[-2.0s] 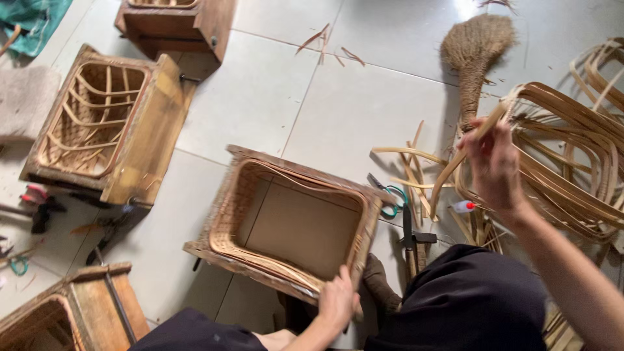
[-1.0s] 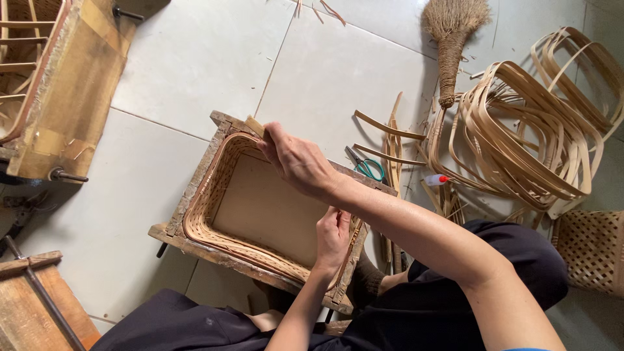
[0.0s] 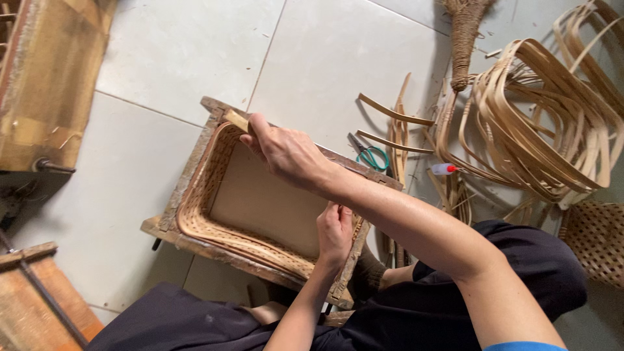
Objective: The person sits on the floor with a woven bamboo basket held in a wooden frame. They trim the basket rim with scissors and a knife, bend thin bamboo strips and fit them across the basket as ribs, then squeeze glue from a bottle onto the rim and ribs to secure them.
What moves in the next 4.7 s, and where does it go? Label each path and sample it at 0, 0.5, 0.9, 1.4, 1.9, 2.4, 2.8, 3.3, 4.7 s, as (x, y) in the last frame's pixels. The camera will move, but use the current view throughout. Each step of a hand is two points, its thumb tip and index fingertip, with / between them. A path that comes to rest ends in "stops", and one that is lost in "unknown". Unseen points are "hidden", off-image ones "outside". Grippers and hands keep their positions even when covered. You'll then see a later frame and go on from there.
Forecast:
woven bamboo basket in wooden frame: (271, 201) (271, 201) (271, 201) (273, 215) (264, 218) (267, 204) stops
long thin bamboo strip: (288, 158) (264, 165) (282, 168) stops
long thin bamboo strip: (399, 119) (399, 119) (399, 119) (399, 125) (402, 113) (283, 156) (268, 194) (258, 198) (273, 184)
left hand: (348, 203)/(347, 198) (334, 198)/(333, 196) (330, 189)/(332, 189) (339, 252)/(333, 240) (334, 262)/(329, 252) (338, 231)/(328, 201) (335, 228)/(334, 226) (327, 223)/(327, 218) (330, 205)/(327, 203)
right hand: (249, 139)/(262, 136) (241, 153)/(245, 149) (234, 165)/(227, 142) (388, 104)/(388, 98) (397, 80)/(409, 69) (232, 123)/(244, 127) (218, 178)/(236, 171) (225, 175)/(223, 165) (260, 176)/(245, 160)

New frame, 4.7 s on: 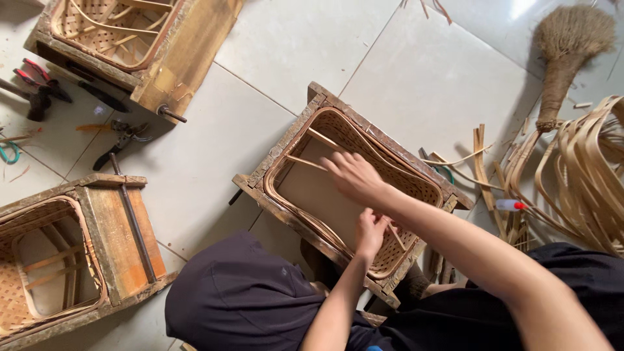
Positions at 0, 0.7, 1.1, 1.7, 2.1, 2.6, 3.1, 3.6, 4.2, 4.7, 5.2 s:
woven bamboo basket in wooden frame: (346, 193) (351, 162) (374, 155) (349, 157) (352, 177) (354, 183) (356, 180) stops
long thin bamboo strip: (346, 183) (379, 156) stops
short thin bamboo strip: hidden hidden hidden (475, 181) (482, 184) (478, 168) (520, 128) (526, 137) (419, 184) stops
left hand: (387, 218)/(385, 216) (72, 293)/(78, 271) (317, 218)/(309, 186) (326, 230)/(338, 195) (370, 252)/(372, 218) (368, 259)/(370, 227) (372, 257)/(376, 228) (377, 254)/(377, 228) (376, 256)/(375, 233) (383, 140)/(382, 126) (382, 133)/(380, 129)
right hand: (335, 173)/(325, 155) (377, 249)/(372, 227) (446, 174)/(447, 153) (442, 235)/(442, 228) (478, 191)/(480, 187) (455, 147)/(455, 146) (508, 124)/(516, 115) (510, 73)/(502, 69) (407, 130)/(404, 136) (401, 138)/(404, 144) (397, 142)/(397, 148)

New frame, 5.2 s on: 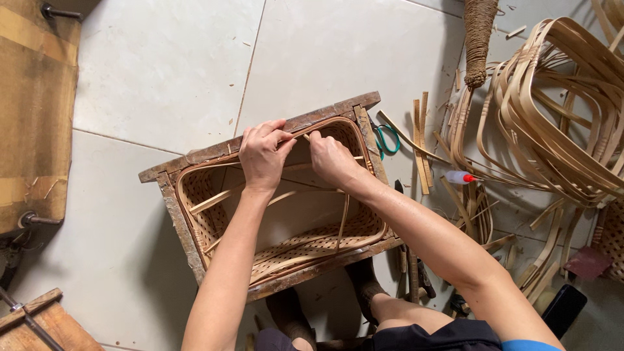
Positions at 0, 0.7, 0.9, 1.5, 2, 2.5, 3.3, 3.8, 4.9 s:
short thin bamboo strip: (346, 197) (342, 183) stops
short thin bamboo strip: (410, 142) (410, 141) (409, 140) (322, 179) (321, 192) (320, 195) (314, 197) (312, 190) (308, 194)
left hand: (293, 141)/(288, 137) (319, 283)/(302, 255) (311, 282)/(302, 252) (316, 276)/(303, 259) (325, 269)/(302, 245) (277, 154)/(270, 140) (273, 141)/(270, 136) (248, 154)/(242, 148) (292, 283)/(278, 258)
right hand: (316, 141)/(318, 147) (386, 108)/(393, 106) (385, 119)/(391, 117) (307, 122)/(299, 136) (305, 153)/(308, 161) (300, 156)/(306, 160) (294, 162)/(298, 158) (264, 151)/(253, 122) (399, 110)/(407, 107)

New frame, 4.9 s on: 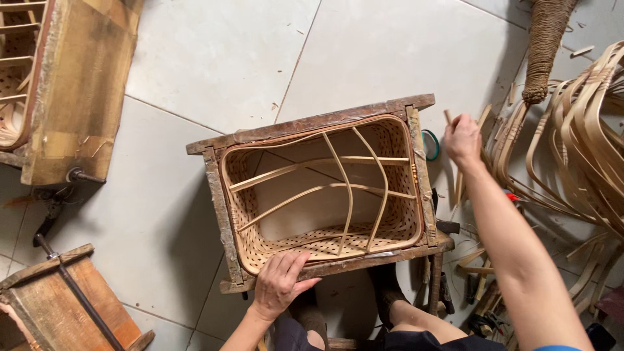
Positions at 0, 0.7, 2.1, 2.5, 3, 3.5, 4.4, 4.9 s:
short thin bamboo strip: (458, 156) (329, 200) (328, 198) (323, 195) stops
short thin bamboo strip: (469, 151) (469, 151) (469, 151) (469, 151) (471, 154) (493, 92) (306, 201) (312, 200)
left hand: (314, 279)/(304, 252) (317, 280)/(306, 256) (286, 140)/(284, 135) (269, 150)/(276, 142) (259, 153)/(264, 143) (268, 146)/(270, 137) stops
right hand: (445, 120)/(454, 118) (329, 141)/(324, 142) (313, 157)/(315, 153) (375, 127)/(365, 114) (468, 119)/(486, 99) (486, 48)/(489, 42) (285, 149)/(288, 151) (292, 159)/(296, 158)

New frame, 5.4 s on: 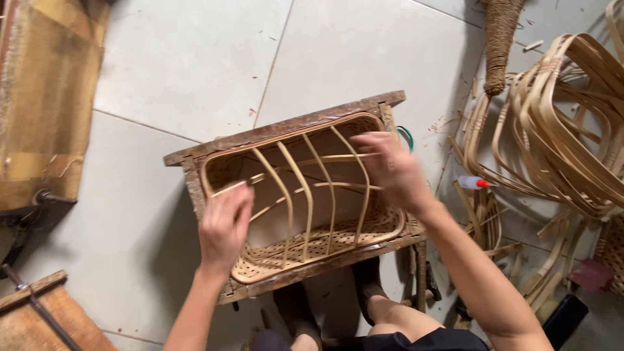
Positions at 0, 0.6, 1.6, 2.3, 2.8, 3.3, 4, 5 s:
woven bamboo basket in wooden frame: (302, 195) (287, 201) (302, 182) (305, 179) (307, 183) (312, 176) stops
short thin bamboo strip: (289, 201) (277, 208) (287, 193) stops
hammer with wooden handle: (420, 265) (433, 255) (461, 239) (377, 273) (312, 266) (274, 246) (228, 203) (287, 159)
left hand: (253, 204)/(251, 193) (293, 269)/(280, 254) (288, 254)/(276, 232) (292, 249)/(278, 234) (198, 245)/(203, 227) (181, 244)/(216, 222) (240, 239)/(217, 212) (239, 242)/(217, 216)
right hand: (372, 166)/(358, 149) (418, 216)/(429, 207) (435, 237)/(441, 223) (354, 261)/(340, 240) (298, 268)/(272, 252) (282, 251)/(247, 234) (242, 183)/(228, 170) (295, 135)/(279, 113)

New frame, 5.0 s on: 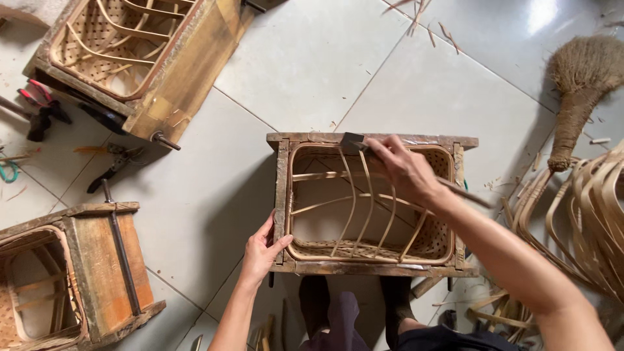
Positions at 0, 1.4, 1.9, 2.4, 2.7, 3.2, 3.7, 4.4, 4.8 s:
woven bamboo basket in wooden frame: (371, 205) (352, 211) (351, 210) (352, 210) (358, 210) (371, 202) (372, 203) stops
hammer with wooden handle: (400, 166) (491, 257) (485, 306) (454, 314) (431, 297) (354, 262) (465, 203) (466, 201) (467, 178)
left hand: (292, 237)/(277, 209) (279, 247)/(269, 220) (279, 248)/(268, 221) (280, 249)/(268, 225) (284, 253)/(271, 226) (256, 226)/(273, 218) (297, 197)/(279, 182) (293, 196)/(270, 184) (295, 193)/(273, 183)
right hand: (372, 160)/(366, 138) (472, 254)/(481, 237) (469, 299)/(476, 283) (435, 312)/(428, 288) (406, 300)/(399, 276) (344, 268)/(318, 250) (447, 211)/(455, 201) (461, 205)/(468, 197) (422, 168)/(419, 158)

